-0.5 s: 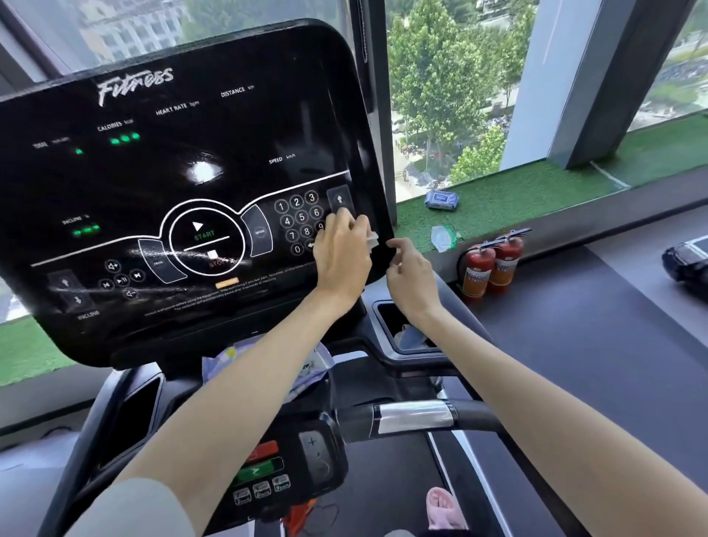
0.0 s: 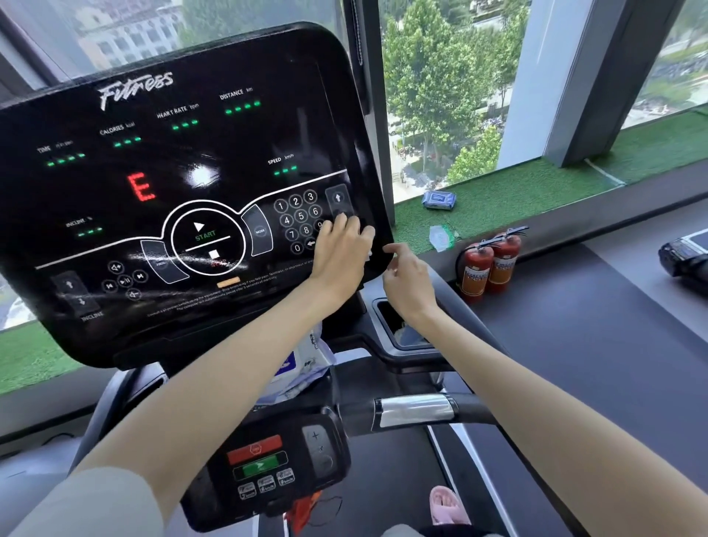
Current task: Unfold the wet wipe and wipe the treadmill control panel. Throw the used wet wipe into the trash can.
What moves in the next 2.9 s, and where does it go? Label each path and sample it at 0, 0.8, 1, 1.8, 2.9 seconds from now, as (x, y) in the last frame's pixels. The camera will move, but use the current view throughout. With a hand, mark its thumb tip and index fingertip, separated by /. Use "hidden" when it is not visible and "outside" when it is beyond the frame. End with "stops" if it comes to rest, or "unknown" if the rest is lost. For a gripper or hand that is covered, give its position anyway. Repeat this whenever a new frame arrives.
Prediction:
white wet wipe: (366, 250) (215, 275) (129, 272) (284, 297) hidden
left hand: (354, 250)/(361, 240) (191, 286)/(197, 288) (89, 295)/(110, 284) (269, 287)/(272, 270) unknown
right hand: (397, 271)/(387, 247) (318, 280)/(307, 258) (293, 286)/(280, 265) (288, 314)/(300, 308) unknown

